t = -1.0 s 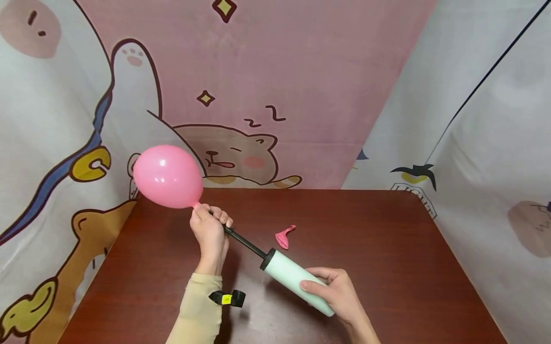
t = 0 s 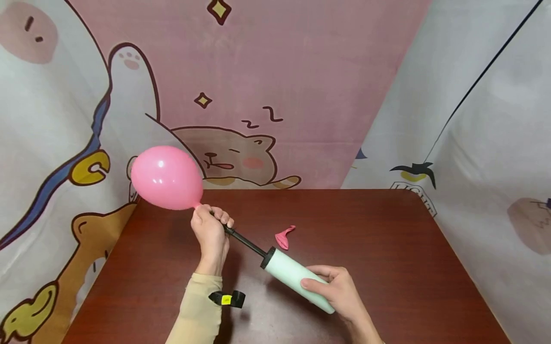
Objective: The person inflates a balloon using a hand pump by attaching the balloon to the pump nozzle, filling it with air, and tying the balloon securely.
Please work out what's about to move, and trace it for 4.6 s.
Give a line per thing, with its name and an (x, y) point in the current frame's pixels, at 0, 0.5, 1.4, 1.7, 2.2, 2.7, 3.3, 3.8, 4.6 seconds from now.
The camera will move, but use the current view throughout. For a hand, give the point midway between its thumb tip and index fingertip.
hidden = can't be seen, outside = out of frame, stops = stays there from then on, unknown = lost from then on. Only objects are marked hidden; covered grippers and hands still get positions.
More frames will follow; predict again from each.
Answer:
inflated pink balloon: (167, 178) (202, 181) (203, 182) (188, 182) (180, 178) (197, 180) (187, 180) (196, 175) (208, 178)
mint green hand pump: (292, 276) (279, 268) (279, 269) (282, 269) (288, 275) (283, 266) (288, 270) (291, 269) (283, 265)
left hand: (211, 207) (238, 214) (237, 215) (231, 212) (219, 209) (236, 209) (225, 208) (236, 206) (242, 212)
right hand: (307, 278) (293, 271) (294, 272) (297, 273) (304, 277) (299, 271) (304, 272) (308, 272) (298, 268)

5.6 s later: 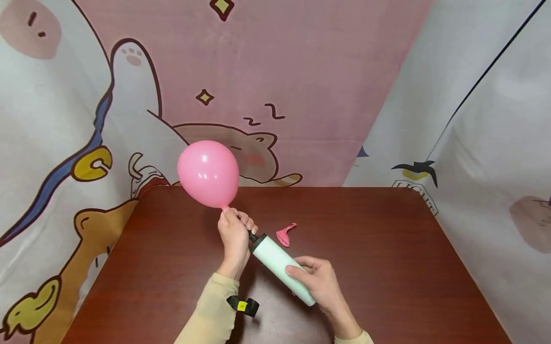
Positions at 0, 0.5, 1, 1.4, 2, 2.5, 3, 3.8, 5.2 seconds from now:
inflated pink balloon: (208, 174) (166, 174) (207, 174) (173, 167) (204, 176) (168, 177) (204, 175) (199, 177) (188, 172)
mint green hand pump: (277, 264) (292, 272) (279, 265) (294, 271) (280, 262) (295, 271) (279, 264) (284, 266) (290, 267)
left hand: (240, 210) (213, 202) (241, 210) (218, 199) (239, 210) (215, 202) (239, 211) (237, 211) (232, 205)
right hand: (294, 267) (308, 274) (294, 268) (311, 274) (295, 266) (313, 274) (296, 267) (299, 269) (308, 270)

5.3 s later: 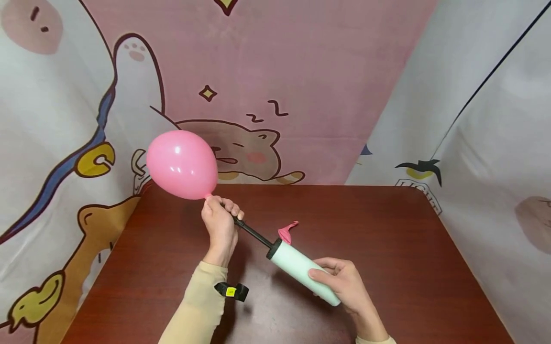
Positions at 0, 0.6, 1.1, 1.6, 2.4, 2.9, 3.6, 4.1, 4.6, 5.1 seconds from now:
inflated pink balloon: (182, 165) (211, 169) (227, 171) (232, 172) (205, 168) (227, 163) (259, 183) (269, 193) (279, 200) (284, 201)
mint green hand pump: (296, 268) (284, 261) (290, 273) (295, 280) (302, 290) (317, 276) (332, 252) (333, 241) stops
left hand: (223, 199) (245, 206) (257, 210) (264, 211) (245, 195) (250, 203) (267, 224) (274, 234) (280, 240) (287, 244)
right hand: (314, 269) (298, 264) (287, 256) (280, 253) (289, 264) (310, 247) (336, 229) (341, 227) (345, 227) (316, 228)

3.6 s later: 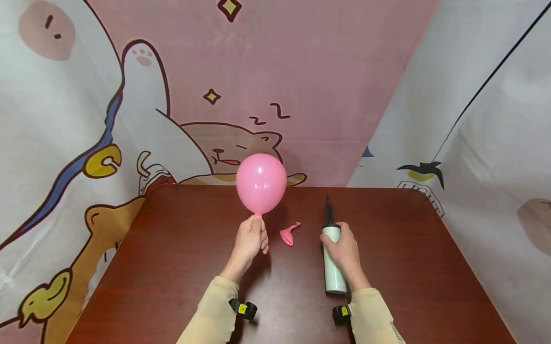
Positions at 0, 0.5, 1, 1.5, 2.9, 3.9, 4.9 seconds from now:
inflated pink balloon: (261, 183) (271, 194) (280, 201) (286, 202) (309, 199) (288, 203) (303, 199)
mint green hand pump: (333, 252) (334, 242) stops
left hand: (268, 224) (276, 234) (281, 241) (289, 244) (279, 245) (286, 240) (299, 245)
right hand: (338, 230) (343, 228) (346, 228) (317, 229) (310, 226) (297, 227) (299, 223)

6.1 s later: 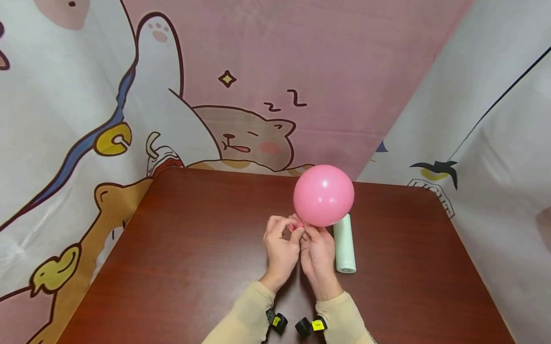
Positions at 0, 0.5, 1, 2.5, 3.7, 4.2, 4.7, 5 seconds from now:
inflated pink balloon: (324, 196) (325, 194) (325, 195) (316, 190) (323, 189) (310, 188) (313, 193) (314, 193)

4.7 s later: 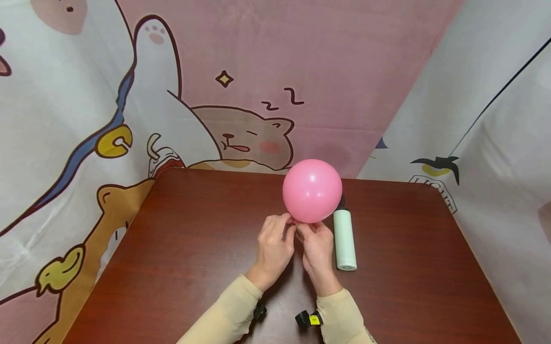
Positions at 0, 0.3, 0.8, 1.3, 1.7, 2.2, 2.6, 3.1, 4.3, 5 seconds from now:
inflated pink balloon: (312, 191) (312, 191) (314, 193) (313, 195) (306, 196) (298, 192) (282, 184) (273, 176) (291, 191) (310, 190)
left hand: (300, 221) (300, 221) (298, 218) (303, 224) (298, 227) (294, 224) (290, 217) (280, 207) (297, 234) (301, 239)
right hand: (304, 217) (303, 217) (307, 218) (307, 221) (300, 223) (296, 224) (296, 221) (304, 224) (293, 224) (299, 219)

